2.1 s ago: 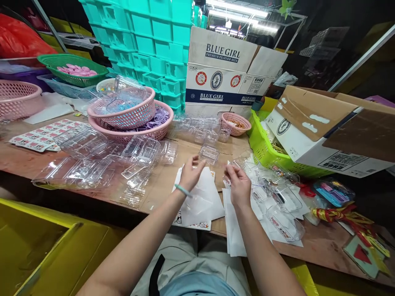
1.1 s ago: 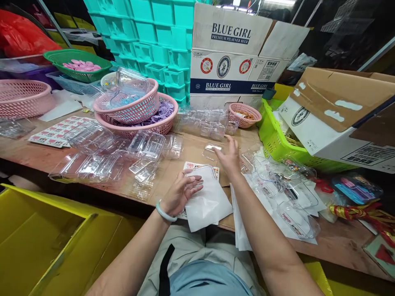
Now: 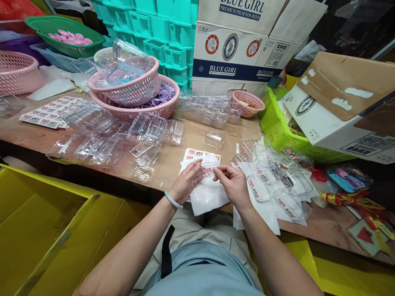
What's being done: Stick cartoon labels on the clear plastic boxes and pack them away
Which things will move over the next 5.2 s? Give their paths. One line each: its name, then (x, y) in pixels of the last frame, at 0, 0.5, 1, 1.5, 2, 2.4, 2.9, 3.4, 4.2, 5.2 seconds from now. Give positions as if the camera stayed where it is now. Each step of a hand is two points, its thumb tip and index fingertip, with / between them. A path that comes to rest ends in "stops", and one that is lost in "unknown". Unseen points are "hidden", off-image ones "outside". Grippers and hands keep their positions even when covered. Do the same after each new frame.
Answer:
clear plastic box: (208, 171) (208, 171) (210, 169) (300, 160) hidden hidden hidden hidden hidden hidden
white backing sheet: (208, 191) (208, 191) (208, 191) (209, 185) (209, 179) (244, 209) (242, 202) stops
pile of white backing sheets: (259, 210) (259, 210) (259, 210) (259, 210) (257, 205) (275, 205) (274, 195) stops
bunch of labelled clear boxes: hidden hidden hidden hidden hidden hidden hidden (265, 156) (274, 200) (267, 195)
bunch of labelled clear boxes: (281, 183) (281, 183) (281, 183) (281, 183) (281, 183) (281, 183) (297, 186) (289, 179) (322, 197) (289, 161)
left hand: (200, 162)/(204, 159) (201, 163)/(204, 160) (211, 174)/(205, 159) (202, 169)/(196, 153) (206, 166)/(204, 160) (240, 186)/(242, 183) (263, 173)/(270, 162) (263, 154)/(255, 143) (287, 178)/(274, 169) (266, 166)/(256, 174)
right hand: (215, 169)/(213, 172) (214, 169)/(213, 172) (217, 171)/(233, 155) (289, 165)/(317, 158) (254, 199)/(268, 182) (280, 191)/(298, 174) (264, 207)/(273, 196) (261, 185)/(273, 175) (302, 208)/(331, 201) (277, 167)/(277, 147)

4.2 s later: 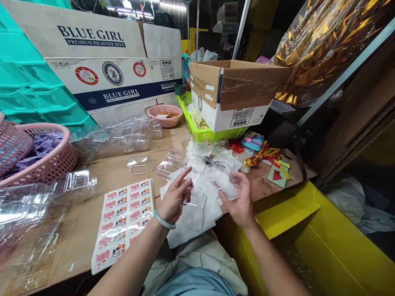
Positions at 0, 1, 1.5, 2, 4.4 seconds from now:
bunch of labelled clear boxes: (193, 201) (175, 206) (172, 230) hidden hidden
bunch of labelled clear boxes: (221, 177) (205, 153) (213, 160) hidden hidden
left hand: (191, 177)/(190, 169) (163, 179)/(166, 188) (150, 195)/(155, 205) unknown
right hand: (220, 191)/(232, 174) (204, 161)/(193, 146) (210, 157)/(202, 147) unknown

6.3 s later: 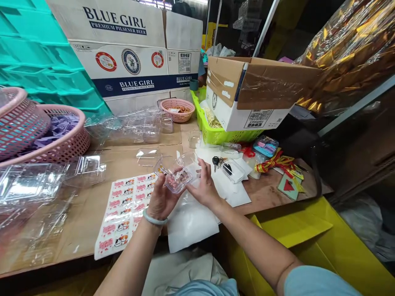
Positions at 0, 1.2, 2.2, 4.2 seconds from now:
bunch of labelled clear boxes: (176, 174) (142, 178) (137, 183) hidden
labelled clear plastic boxes: (235, 170) (235, 170) (227, 173) hidden
left hand: (160, 172)/(176, 170) (100, 188)/(140, 169) (94, 195)/(137, 174) unknown
right hand: (186, 183)/(197, 158) (203, 165)/(203, 159) (220, 179)/(228, 158) unknown

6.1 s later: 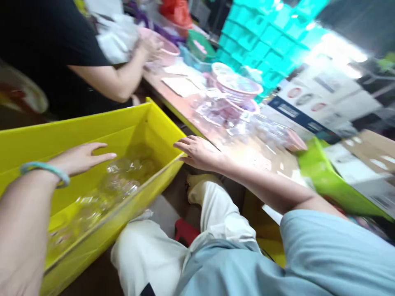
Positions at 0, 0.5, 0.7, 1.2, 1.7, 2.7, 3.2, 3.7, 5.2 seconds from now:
white backing sheet: (275, 201) (275, 201) (279, 196) (278, 192) (278, 190) hidden hidden hidden hidden
cartoon sticker sheet: (258, 169) (258, 169) (258, 169) (258, 169) (258, 169) (264, 170) (262, 164) (268, 168) (264, 164)
bunch of keys with black fob: (312, 200) (312, 200) (312, 200) (317, 201) (335, 219) (324, 219) stops
left hand: (118, 149)/(103, 147) (288, 214)/(279, 203) (305, 217)/(296, 209) (304, 214)/(289, 194) (316, 199)/(307, 185) (272, 173)/(268, 166) (265, 183)/(274, 168) (292, 194)/(288, 194) (261, 156)/(256, 154)
right hand: (179, 160)/(171, 149) (285, 227)/(281, 209) (294, 220)/(290, 208) (334, 197)/(331, 197) (358, 215)/(352, 216) (242, 229)/(241, 230) unknown

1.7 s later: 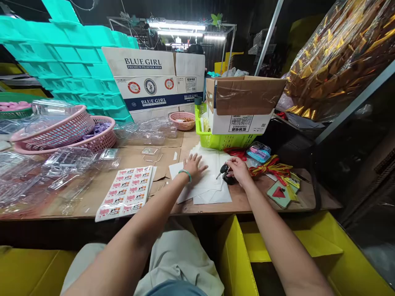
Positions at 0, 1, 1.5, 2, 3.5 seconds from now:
left hand: (206, 165)/(200, 156) (137, 186)/(140, 178) (139, 203)/(141, 177) (175, 186)/(176, 188) (90, 191)/(84, 193)
right hand: (230, 158)/(231, 160) (137, 286)/(135, 291) unknown

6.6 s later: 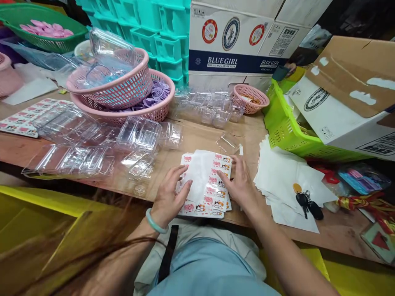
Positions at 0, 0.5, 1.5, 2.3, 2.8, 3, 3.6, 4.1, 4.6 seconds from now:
clear plastic box: (228, 143) (228, 143) (228, 143) (228, 143) (228, 143) (228, 143) (221, 149) (212, 172) (212, 176)
cartoon sticker sheet: (207, 179) (217, 174) (208, 174) (201, 184) stops
cartoon sticker: hidden hidden (222, 202) (254, 183) (240, 181) (255, 149) (252, 138) (227, 174) (224, 181)
left hand: (191, 183)/(191, 170) (214, 209)/(220, 213) (211, 193)/(216, 194) (205, 213)/(220, 229) (237, 177)/(236, 178) (237, 166)/(230, 157) (227, 150)/(218, 139) (206, 170)/(208, 166) (207, 173)/(209, 167)
right hand: (221, 170)/(231, 155) (235, 168)/(242, 157) (215, 201)/(216, 192) (261, 182)/(257, 181) (237, 180)/(236, 171) (247, 148)/(247, 145) (251, 145)/(246, 138) (227, 174)/(226, 178) (221, 180)/(224, 192)

